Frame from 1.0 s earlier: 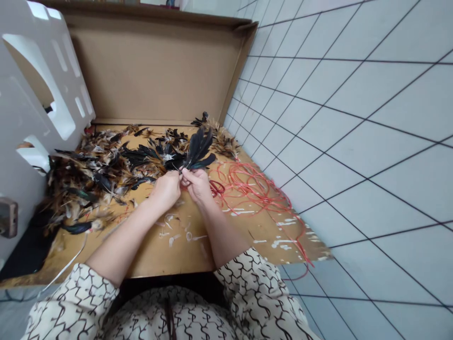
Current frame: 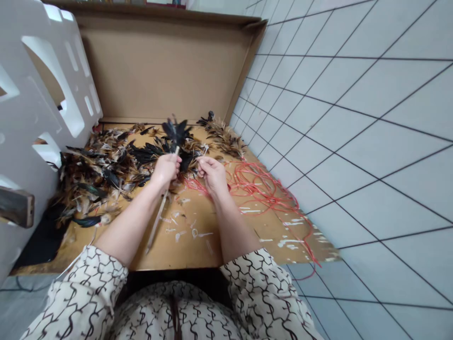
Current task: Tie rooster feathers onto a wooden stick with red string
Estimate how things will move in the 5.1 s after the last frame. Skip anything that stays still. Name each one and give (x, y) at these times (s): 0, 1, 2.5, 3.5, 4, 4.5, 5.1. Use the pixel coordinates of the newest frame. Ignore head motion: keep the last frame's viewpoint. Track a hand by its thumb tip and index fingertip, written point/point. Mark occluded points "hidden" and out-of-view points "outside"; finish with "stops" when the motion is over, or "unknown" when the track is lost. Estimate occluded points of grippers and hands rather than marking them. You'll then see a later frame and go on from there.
wooden stick: hidden (157, 202) (181, 142) hidden hidden hidden (144, 182)
black feather bundle: (194, 139) (156, 138) (187, 105) (196, 106) (197, 102) (198, 103) (135, 87)
small black feather tuft: (193, 146) (189, 136) (212, 110) (215, 106) (215, 101) (215, 107) hidden
right hand: (198, 159)/(198, 160) (203, 144)/(200, 144) (183, 140)/(186, 135) (184, 136)/(187, 138) (180, 138)/(185, 141) (181, 138)/(183, 138) (185, 171)/(180, 173)

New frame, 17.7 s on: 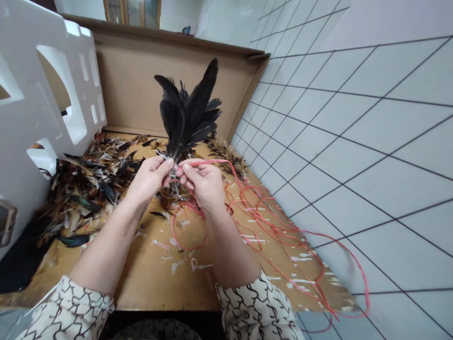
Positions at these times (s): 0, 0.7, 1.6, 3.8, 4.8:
wooden stick: hidden hidden (117, 205) hidden (121, 180)
black feather bundle: (186, 115) (201, 126) (218, 143) (240, 134) (216, 233)
red string: (223, 165) (229, 167) (228, 165) (207, 215) (202, 205)
left hand: (180, 160)/(173, 174) (180, 166)/(174, 178) (176, 172)/(175, 178) (189, 176)/(183, 188) (186, 215)/(180, 222)
right hand: (180, 163)/(179, 166) (190, 161)/(190, 161) (201, 159)/(195, 163) (222, 149)/(215, 165) (211, 172)/(219, 188)

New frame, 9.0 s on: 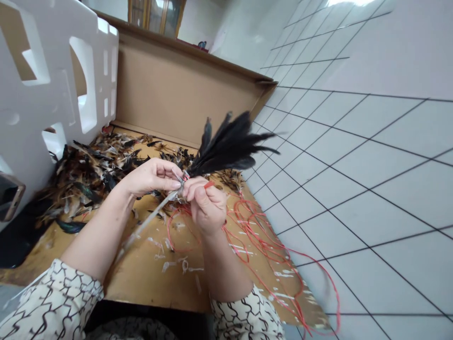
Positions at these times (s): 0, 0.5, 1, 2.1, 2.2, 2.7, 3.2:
wooden stick: (151, 216) (187, 221) (203, 231) (204, 240) (204, 240) hidden hidden
black feather bundle: (226, 146) (192, 135) (203, 135) (181, 146) (183, 148) (181, 143) (185, 148)
red string: (178, 212) (179, 208) (192, 206) (178, 194) (179, 194) (181, 189) (184, 181)
left hand: (182, 188)/(182, 182) (193, 190)/(183, 181) (205, 199)/(189, 190) (168, 175)/(168, 182) (169, 174)/(170, 182) (183, 176)/(185, 184) (182, 180)/(185, 181)
right hand: (198, 187)/(187, 202) (199, 176)/(193, 193) (203, 184)/(205, 206) (180, 180)/(181, 191) (180, 180)/(181, 190) (180, 183)/(179, 184) (183, 182)/(183, 185)

